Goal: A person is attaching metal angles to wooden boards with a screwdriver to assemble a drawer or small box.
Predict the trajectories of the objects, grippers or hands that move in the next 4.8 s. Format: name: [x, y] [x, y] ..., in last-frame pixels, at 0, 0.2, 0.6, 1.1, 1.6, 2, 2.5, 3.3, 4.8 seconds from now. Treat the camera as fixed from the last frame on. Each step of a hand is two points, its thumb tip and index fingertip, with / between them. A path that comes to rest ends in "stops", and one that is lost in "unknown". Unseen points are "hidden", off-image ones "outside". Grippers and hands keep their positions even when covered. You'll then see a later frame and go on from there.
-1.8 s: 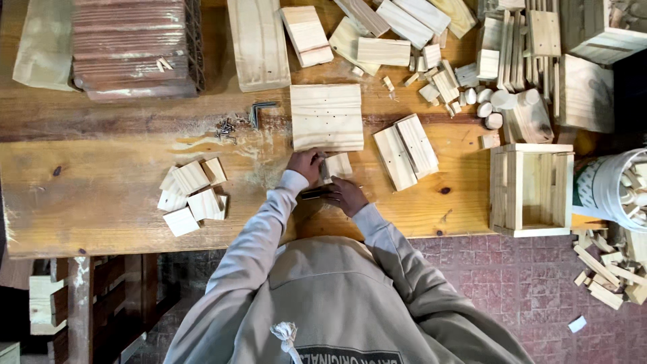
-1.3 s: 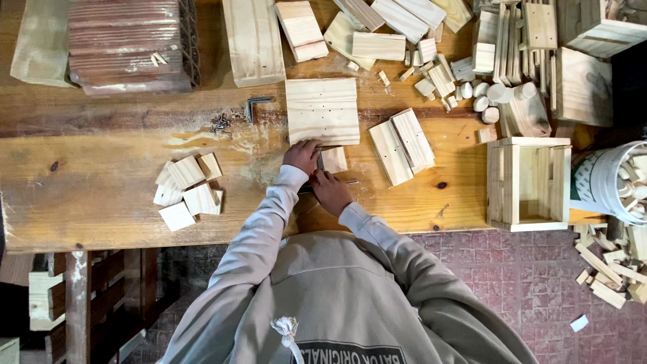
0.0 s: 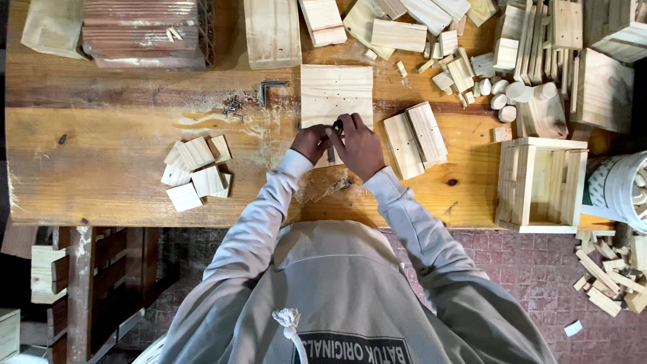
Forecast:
black-handled screwdriver: [338, 128] [336, 131] hidden hidden hidden hidden hidden [328, 139] hidden
left hand: [331, 136]/[335, 130] [332, 139]/[333, 135] [334, 141]/[333, 137] [331, 141]/[330, 142] [339, 142]/[334, 141] [333, 142]/[331, 138] [334, 141]/[327, 133] [332, 146]/[329, 143] [336, 147]/[337, 136]
right hand: [330, 131]/[341, 125] [327, 130]/[346, 135] [334, 138]/[334, 132] [322, 130]/[340, 117] [329, 144]/[336, 134] [322, 125]/[340, 130] [326, 140]/[322, 132] [334, 135]/[342, 134] [333, 143]/[333, 133]

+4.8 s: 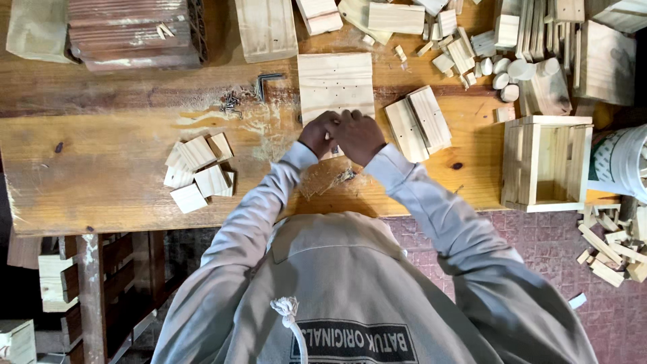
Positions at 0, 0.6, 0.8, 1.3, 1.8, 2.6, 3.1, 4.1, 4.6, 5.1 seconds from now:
left hand: [339, 138]/[340, 126] [338, 132]/[337, 131] [345, 138]/[343, 129] [332, 133]/[330, 130] [341, 135]/[342, 129] [346, 134]/[344, 128] [341, 144]/[349, 138] [343, 133]/[339, 125] [334, 129]/[331, 124] [336, 131]/[334, 127]
right hand: [337, 134]/[337, 123] [338, 122]/[350, 127] [340, 129]/[343, 122] [329, 129]/[342, 117] [339, 135]/[336, 123] [342, 120]/[361, 132] [335, 132]/[354, 143] [338, 122]/[345, 120] [327, 128]/[334, 122] [338, 132]/[338, 123]

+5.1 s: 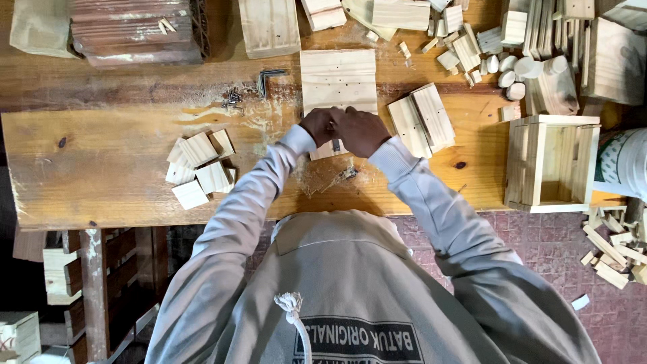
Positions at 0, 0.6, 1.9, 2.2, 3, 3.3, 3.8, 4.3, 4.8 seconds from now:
left hand: [339, 131]/[337, 127] [338, 128]/[332, 128] [345, 131]/[345, 121] [340, 133]/[337, 120] [343, 131]/[344, 115] [340, 134]/[342, 115] [347, 136]/[348, 133] [344, 133]/[340, 123] [347, 129]/[343, 125]
right hand: [340, 132]/[340, 122] [330, 119]/[350, 120] [350, 129]/[344, 127] [336, 119]/[355, 115] [338, 132]/[339, 119] [334, 116]/[356, 124] [348, 130]/[350, 127] [340, 123]/[359, 120] [336, 110]/[358, 118]

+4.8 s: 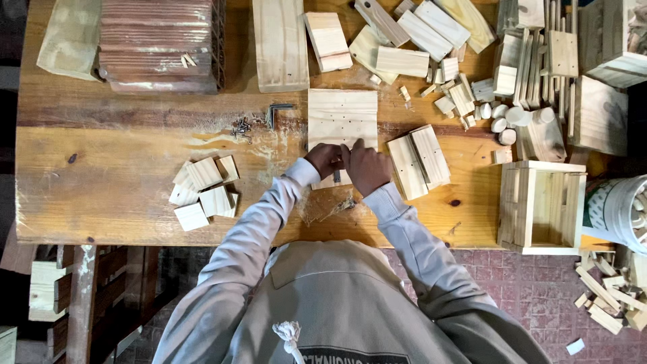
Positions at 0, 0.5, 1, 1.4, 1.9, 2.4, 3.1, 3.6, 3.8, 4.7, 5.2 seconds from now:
right hand: [340, 148]/[360, 156] [351, 167]/[350, 158] [339, 159]/[349, 158] [353, 169]/[341, 159] [342, 154]/[355, 156] [344, 167]/[347, 158] [339, 164]/[355, 156] [352, 166]/[346, 150] [341, 157]/[356, 155] [348, 173]/[351, 163] [340, 164]/[341, 155]

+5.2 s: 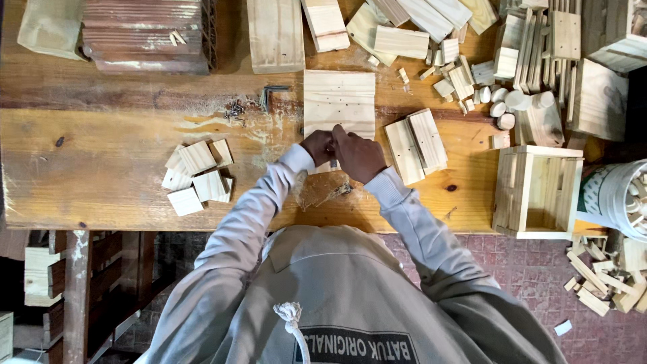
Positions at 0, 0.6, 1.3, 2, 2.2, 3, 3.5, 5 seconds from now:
left hand: [343, 155]/[340, 148] [348, 149]/[344, 144] [345, 150]/[339, 145] [351, 149]/[346, 145] [350, 153]/[343, 143] [344, 149]/[343, 141] [342, 149]/[343, 138] [341, 159]/[334, 164]
right hand: [338, 147]/[339, 138] [336, 146]/[349, 137] [335, 151]/[343, 132] [350, 148]/[345, 137] [346, 151]/[346, 139] [335, 144]/[353, 143] [342, 140]/[353, 139] [339, 154]/[357, 159]

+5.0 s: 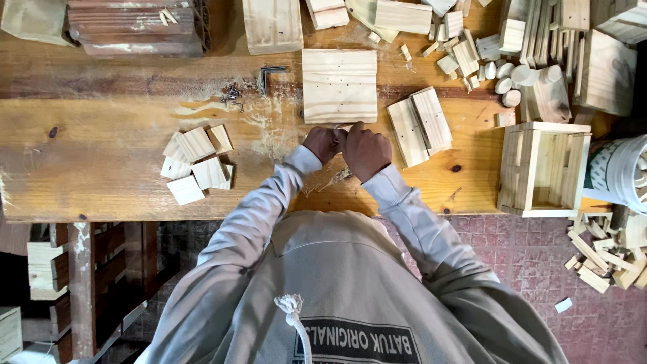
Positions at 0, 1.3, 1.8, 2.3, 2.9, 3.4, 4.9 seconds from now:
left hand: [341, 140]/[333, 145] [344, 146]/[332, 149] [340, 144]/[339, 141] [346, 140]/[342, 139] [333, 151]/[339, 151] [335, 145]/[330, 146] [343, 141]/[333, 147]
right hand: [339, 134]/[358, 139] [341, 142]/[350, 138] [344, 148]/[339, 130] [339, 133]/[354, 135] [343, 155]/[329, 143] [330, 131]/[354, 142] [345, 145]/[339, 137]

